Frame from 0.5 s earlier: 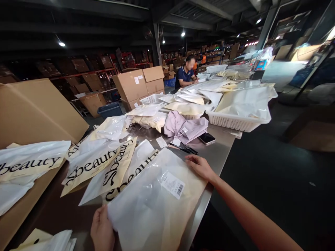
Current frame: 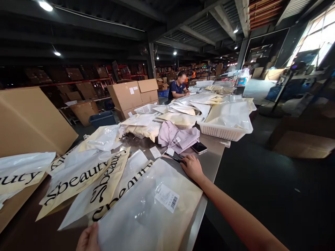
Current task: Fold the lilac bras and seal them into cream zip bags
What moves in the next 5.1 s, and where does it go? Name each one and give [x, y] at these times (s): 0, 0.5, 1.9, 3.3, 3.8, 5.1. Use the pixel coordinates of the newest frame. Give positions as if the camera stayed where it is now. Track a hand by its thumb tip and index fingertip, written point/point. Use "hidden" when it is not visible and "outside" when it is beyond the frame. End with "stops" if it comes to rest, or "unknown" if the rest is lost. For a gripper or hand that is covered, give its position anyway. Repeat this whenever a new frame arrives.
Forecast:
black marker pen: [175, 159] [179, 164] [178, 170] [181, 184] stops
right hand: [181, 162]/[181, 161] [187, 169]/[187, 169] [167, 179]/[171, 175] [170, 191]/[171, 188] [171, 190]/[172, 189] [172, 191]/[173, 189]

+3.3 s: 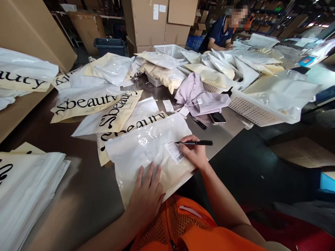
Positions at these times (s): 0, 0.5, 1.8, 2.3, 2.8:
black marker pen: [195, 143] [196, 143] [197, 142] [198, 142] [202, 140]
right hand: [180, 144]/[182, 143] [181, 144]/[183, 143] [182, 146]/[184, 145] [183, 144]/[184, 143] [187, 142]/[190, 142]

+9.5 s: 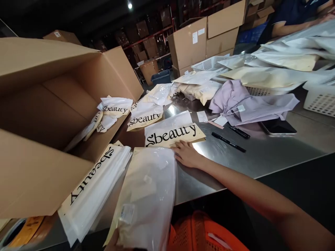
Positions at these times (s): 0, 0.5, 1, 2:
translucent cream zip bag: [147, 199] [161, 177] [161, 187] [169, 175]
flat sbeauty zip bag: [173, 132] [164, 126] stops
left hand: [125, 217]/[135, 214] [169, 236]/[181, 238] [165, 130]/[167, 128] [180, 122]/[181, 123]
right hand: [175, 154]/[171, 148] [181, 139]/[184, 144] [173, 146]/[173, 141] [189, 184]/[189, 182]

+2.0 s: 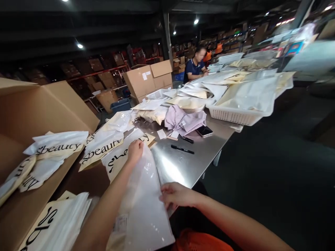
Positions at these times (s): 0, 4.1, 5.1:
translucent cream zip bag: [140, 202] [129, 188] [142, 194]
lilac bra: hidden [153, 175] [132, 172]
left hand: [142, 142]/[143, 143] [101, 167]/[104, 170] [167, 184]/[161, 176]
right hand: [160, 201]/[160, 199] [143, 160]/[150, 150] [128, 155]/[120, 149]

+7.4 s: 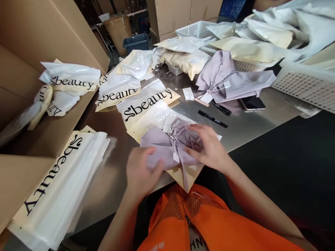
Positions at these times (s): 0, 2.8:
lilac bra: [172, 146] [181, 144]
left hand: [163, 159]/[156, 151] [163, 124]/[153, 132]
right hand: [188, 146]/[191, 129] [278, 126]/[289, 126]

